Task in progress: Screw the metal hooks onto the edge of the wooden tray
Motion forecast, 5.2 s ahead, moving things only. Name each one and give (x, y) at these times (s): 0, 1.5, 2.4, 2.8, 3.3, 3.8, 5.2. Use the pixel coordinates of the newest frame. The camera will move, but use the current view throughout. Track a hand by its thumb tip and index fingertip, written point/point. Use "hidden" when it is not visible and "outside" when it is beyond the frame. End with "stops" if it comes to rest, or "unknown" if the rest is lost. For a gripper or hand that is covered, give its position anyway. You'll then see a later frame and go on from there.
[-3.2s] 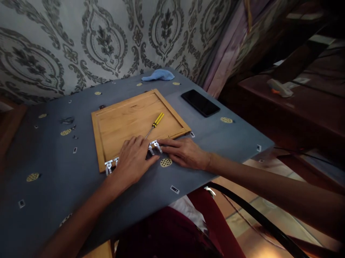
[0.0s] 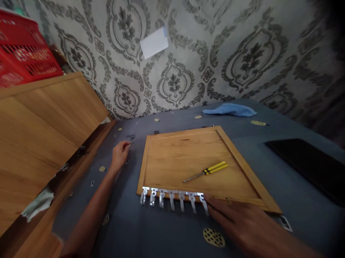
silver metal hook rail: (172, 197) (171, 197) (172, 205) stops
left hand: (135, 145)/(132, 142) (131, 144)/(130, 146) (203, 192)/(194, 194) (204, 195)/(195, 195) (204, 194)/(194, 194) (204, 194)/(194, 194) (207, 197)/(194, 196)
right hand: (223, 212)/(203, 209) (222, 218)/(204, 208) (216, 215)/(205, 212) stops

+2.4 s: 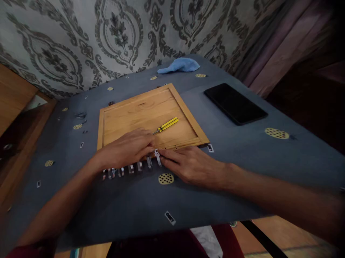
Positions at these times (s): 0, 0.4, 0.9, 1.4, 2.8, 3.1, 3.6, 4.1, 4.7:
silver metal hook rail: (132, 168) (132, 169) (132, 168) (132, 167) (132, 168) (132, 168) (157, 157) stops
left hand: (155, 147)/(149, 151) (157, 149)/(151, 152) (157, 148)/(150, 151) (157, 148)/(150, 152) (159, 149)/(150, 153) (157, 148)/(151, 151) (164, 166)/(157, 155) stops
right hand: (168, 161)/(161, 162) (167, 162)/(161, 160) (167, 161)/(160, 160) (167, 162)/(162, 160) (168, 162)/(161, 162) (168, 161)/(162, 162) (166, 164)/(160, 160) (167, 163)/(158, 157) (168, 161)/(155, 154)

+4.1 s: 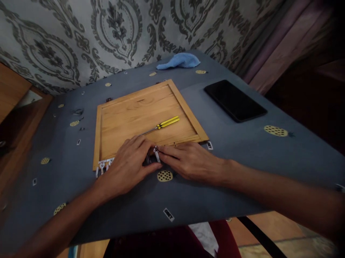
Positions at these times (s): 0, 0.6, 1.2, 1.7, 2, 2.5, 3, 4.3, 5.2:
yellow and black screwdriver: (161, 125) (161, 125) (164, 123) (162, 121) (142, 127) (139, 127) (142, 129) (144, 129) (142, 130)
silver metal hook rail: (156, 153) (156, 154) (130, 160) (130, 161) (137, 161) (138, 162) (138, 162) (139, 163) (138, 159)
left hand: (159, 163)/(154, 152) (161, 162)/(154, 151) (160, 128)/(157, 126) (160, 125)/(156, 125) (147, 133)/(143, 109) (142, 131)/(140, 106) (144, 132)/(143, 109) (149, 134)/(153, 114) (141, 130)/(144, 109)

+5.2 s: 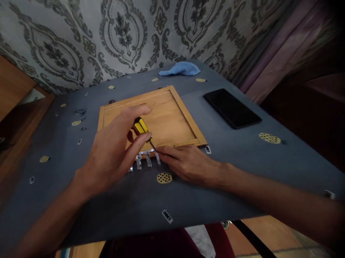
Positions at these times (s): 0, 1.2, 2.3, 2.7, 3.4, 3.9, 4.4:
yellow and black screwdriver: (144, 131) (146, 139) (146, 138) (150, 144) (141, 129) (145, 130) (147, 127)
silver metal hook rail: (138, 160) (147, 156) (148, 157) (150, 160) (138, 161) (150, 159) (150, 158)
left hand: (145, 131)/(149, 112) (149, 141)/(156, 124) (149, 140)/(153, 120) (151, 144)/(156, 126) (147, 129)/(147, 114) (147, 133)/(154, 112) (146, 130)/(154, 110)

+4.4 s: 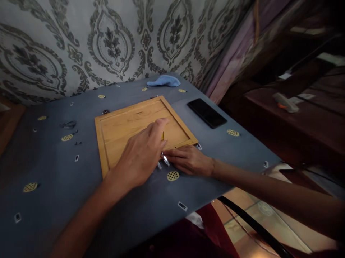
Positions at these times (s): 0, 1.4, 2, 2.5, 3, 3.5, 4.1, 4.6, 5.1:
left hand: (162, 140)/(169, 123) (163, 137)/(165, 122) (169, 141)/(175, 127) (162, 139)/(164, 129) (160, 140)/(163, 131) (161, 141)/(163, 130) (162, 143)/(172, 131) (163, 143)/(175, 128) (162, 155)/(160, 145)
right hand: (173, 162)/(160, 158) (170, 159)/(163, 160) (171, 159)/(162, 158) (173, 166)/(166, 162) (168, 168)/(166, 164) stops

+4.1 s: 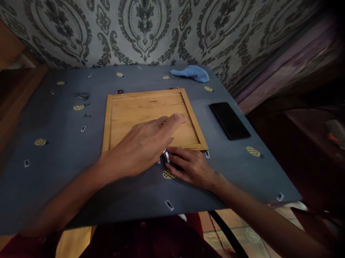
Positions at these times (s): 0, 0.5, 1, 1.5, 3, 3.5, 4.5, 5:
yellow and black screwdriver: hidden hidden hidden hidden hidden hidden (152, 131) (168, 123)
silver metal hook rail: (164, 156) (164, 155) (162, 151) (158, 154) (159, 155) (159, 154) (142, 159) (140, 155)
left hand: (169, 137)/(183, 126) (170, 136)/(189, 124) (164, 149)/(166, 138) (167, 164)/(160, 151) (164, 164)/(164, 149) (164, 164)/(164, 150) (169, 140)/(164, 126) unknown

